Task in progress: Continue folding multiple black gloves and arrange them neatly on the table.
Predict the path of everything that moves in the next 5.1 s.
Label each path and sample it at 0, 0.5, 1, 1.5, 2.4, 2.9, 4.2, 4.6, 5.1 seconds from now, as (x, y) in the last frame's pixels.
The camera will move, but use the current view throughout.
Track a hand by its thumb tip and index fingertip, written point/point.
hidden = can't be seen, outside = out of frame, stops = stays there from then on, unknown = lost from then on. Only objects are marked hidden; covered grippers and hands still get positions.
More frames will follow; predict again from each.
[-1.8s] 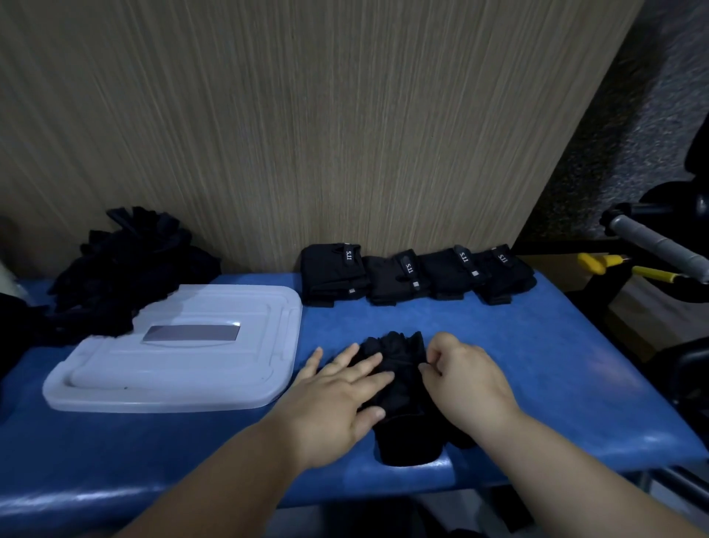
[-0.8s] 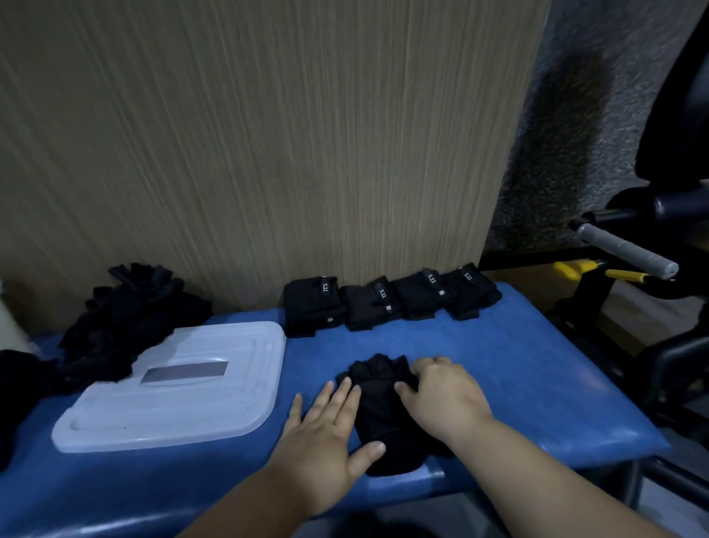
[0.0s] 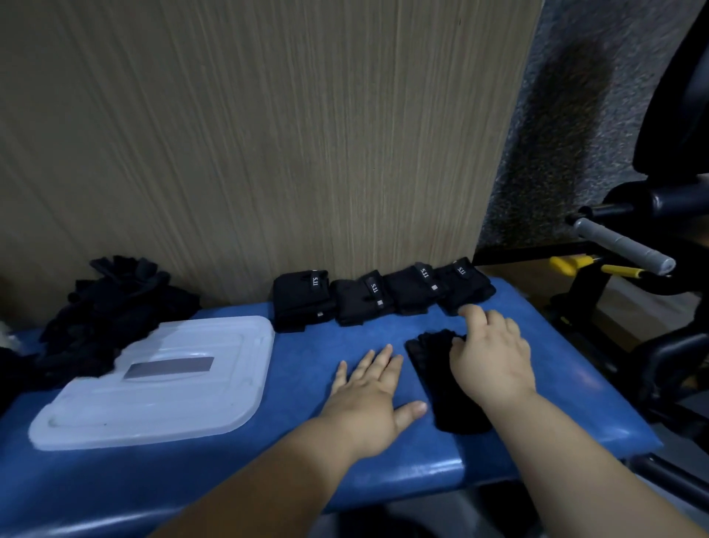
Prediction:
black fingerless glove: (73, 364) (73, 364) (73, 364) (79, 370) (281, 377) (345, 365) (322, 362) (331, 371) (359, 367)
left hand: (421, 398)/(398, 347) (202, 379)/(200, 366) (36, 402)/(29, 391) (59, 381)/(57, 361) (276, 393)/(284, 389) (330, 385)/(321, 386) (314, 373)/(304, 354) (298, 381)/(333, 366) (314, 399)/(323, 387)
right hand: (462, 334)/(464, 311) (297, 381)/(289, 382) (110, 375)/(115, 351) (76, 378)/(86, 364) (305, 384)/(289, 371) (350, 397)/(367, 390) (329, 377)/(346, 384) (337, 342)/(328, 369) (383, 345)/(375, 342)

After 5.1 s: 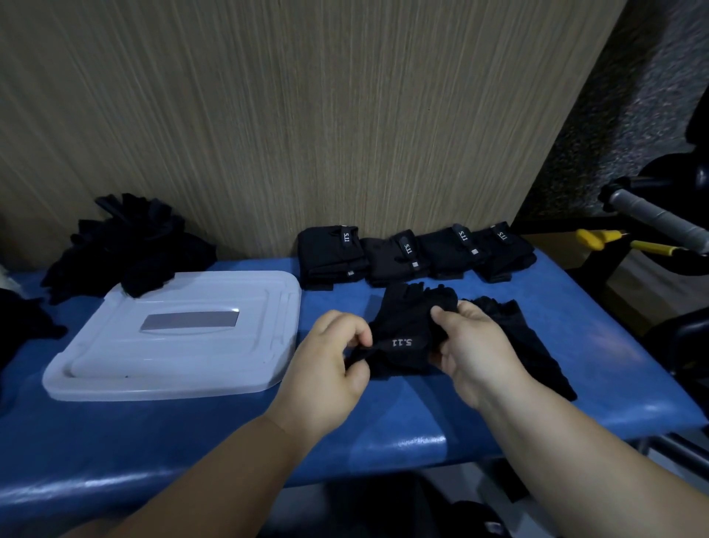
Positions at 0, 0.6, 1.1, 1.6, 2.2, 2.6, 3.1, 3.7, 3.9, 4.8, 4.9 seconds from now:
black fingerless glove: (523, 346) (523, 346) (523, 346) (523, 346) (523, 346) (523, 346) (523, 346) (523, 346) (505, 352) (468, 352) (423, 354)
black fingerless glove: (405, 331) (365, 336) (367, 350) (361, 362) (379, 353) (387, 367) (383, 362) (394, 363) (395, 363) (392, 361) (388, 379)
left hand: (358, 361)/(374, 350) (386, 340)/(369, 313) (337, 322)/(365, 317) (359, 344)/(363, 341) (370, 320)/(381, 311) (359, 329)/(345, 291) (386, 368)/(389, 326) (381, 368)/(404, 343) (381, 369)/(403, 343) (378, 359)/(396, 343) (370, 341)/(388, 337)
right hand: (431, 309)/(420, 306) (408, 306)/(370, 314) (406, 322)/(423, 341) (378, 363)/(395, 370) (402, 327)/(389, 318) (407, 344)/(417, 306) (391, 370)/(388, 345) (508, 314)/(506, 311) (506, 348)/(537, 347) (456, 311)/(456, 289) (436, 320)/(428, 293)

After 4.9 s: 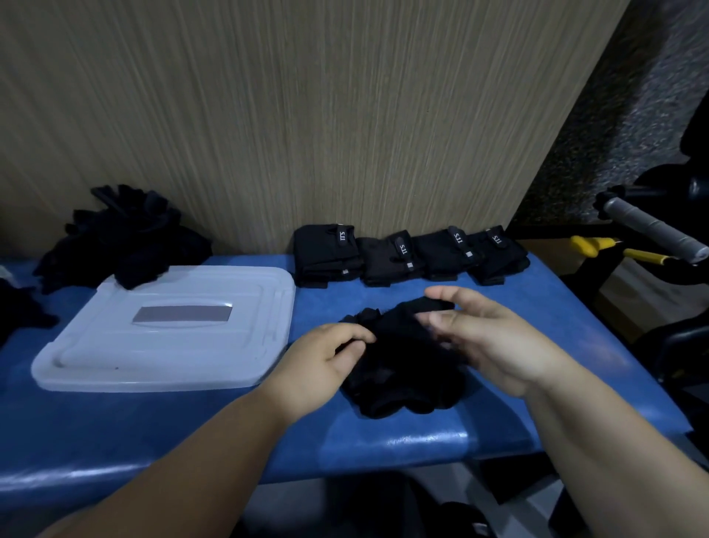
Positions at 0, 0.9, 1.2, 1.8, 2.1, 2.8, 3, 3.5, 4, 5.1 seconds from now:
black fingerless glove: (412, 353) (393, 348) (380, 345) (382, 355) (386, 356) (381, 361) (389, 360) (391, 358) (385, 334) (379, 360)
black fingerless glove: (379, 377) (393, 371) (387, 369) (387, 371) (388, 370) (384, 372) (390, 373) (391, 366) (384, 341) (379, 363)
left hand: (362, 339)/(380, 336) (368, 333)/(363, 317) (344, 322)/(337, 308) (347, 338)/(346, 320) (355, 343)/(366, 309) (352, 359)/(349, 314) (329, 378)/(376, 339) (362, 384)/(383, 365) (360, 339)/(366, 325) (384, 377)/(377, 318)
right hand: (427, 320)/(420, 293) (407, 336)/(416, 313) (399, 336)/(396, 325) (397, 349)/(398, 318) (400, 337)/(393, 307) (405, 349)/(408, 319) (439, 344)/(417, 337) (437, 387)/(406, 360) (401, 349)/(406, 345) (384, 358)/(378, 314)

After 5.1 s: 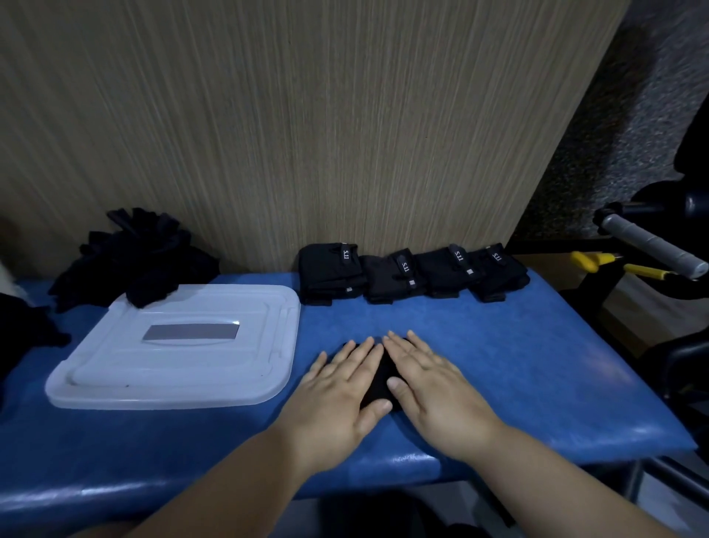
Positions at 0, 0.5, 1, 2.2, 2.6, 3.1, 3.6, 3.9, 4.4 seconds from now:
black fingerless glove: (383, 377) (379, 374) (379, 367) (396, 255) (387, 264) (380, 273) (382, 270) (389, 264) (389, 264)
black fingerless glove: (383, 380) (380, 379) (379, 374) (396, 261) (387, 271) (381, 278) (382, 275) (389, 269) (389, 269)
left hand: (388, 394)/(380, 335) (350, 371)/(333, 320) (369, 355)/(347, 334) (376, 244)/(358, 233) (362, 266)/(355, 243) (369, 277)/(365, 251) (365, 276)/(362, 242) (291, 296)/(287, 269) outside
right hand: (388, 375)/(382, 332) (399, 356)/(405, 341) (390, 368)/(399, 362) (396, 243)/(403, 239) (380, 252)/(407, 232) (383, 263)/(385, 246) (388, 254)/(389, 236) (345, 265)/(338, 260) (93, 350)/(93, 344)

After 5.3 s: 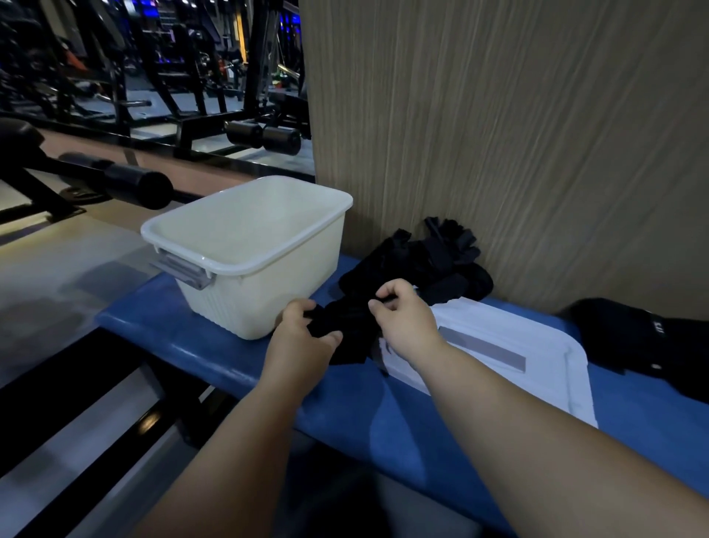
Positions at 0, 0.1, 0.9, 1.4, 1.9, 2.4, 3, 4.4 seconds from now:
black fingerless glove: (338, 331) (344, 333) (530, 383) (688, 455) (669, 475) (684, 483) (692, 471) (686, 455)
crumpled black glove bundle: (360, 313) (364, 317) (400, 318) stops
left hand: (338, 328)/(317, 300) (348, 328)/(329, 301) (543, 396)/(539, 374) outside outside outside outside outside
right hand: (371, 298)/(375, 297) (383, 304)/(387, 305) (590, 398)/(585, 374) outside outside outside outside outside

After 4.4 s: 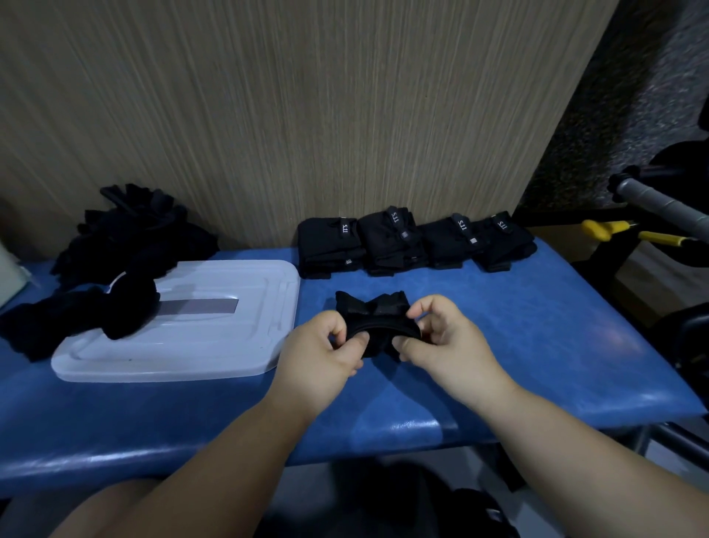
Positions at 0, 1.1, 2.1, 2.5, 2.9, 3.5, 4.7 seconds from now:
black fingerless glove: (377, 322) (368, 344) (387, 356) (405, 368) (463, 345) (477, 341) (442, 338)
left hand: (360, 330)/(337, 347) (345, 318)/(329, 279) (371, 360)/(377, 321) (384, 370)/(396, 328) (434, 355)/(431, 314) (467, 345)/(449, 303) (124, 328)/(96, 306)
right hand: (392, 340)/(407, 319) (383, 334)/(387, 319) (407, 338)/(399, 344) (413, 328)/(428, 334) (470, 303)/(481, 299) (464, 323)/(470, 289) (174, 296)/(171, 277)

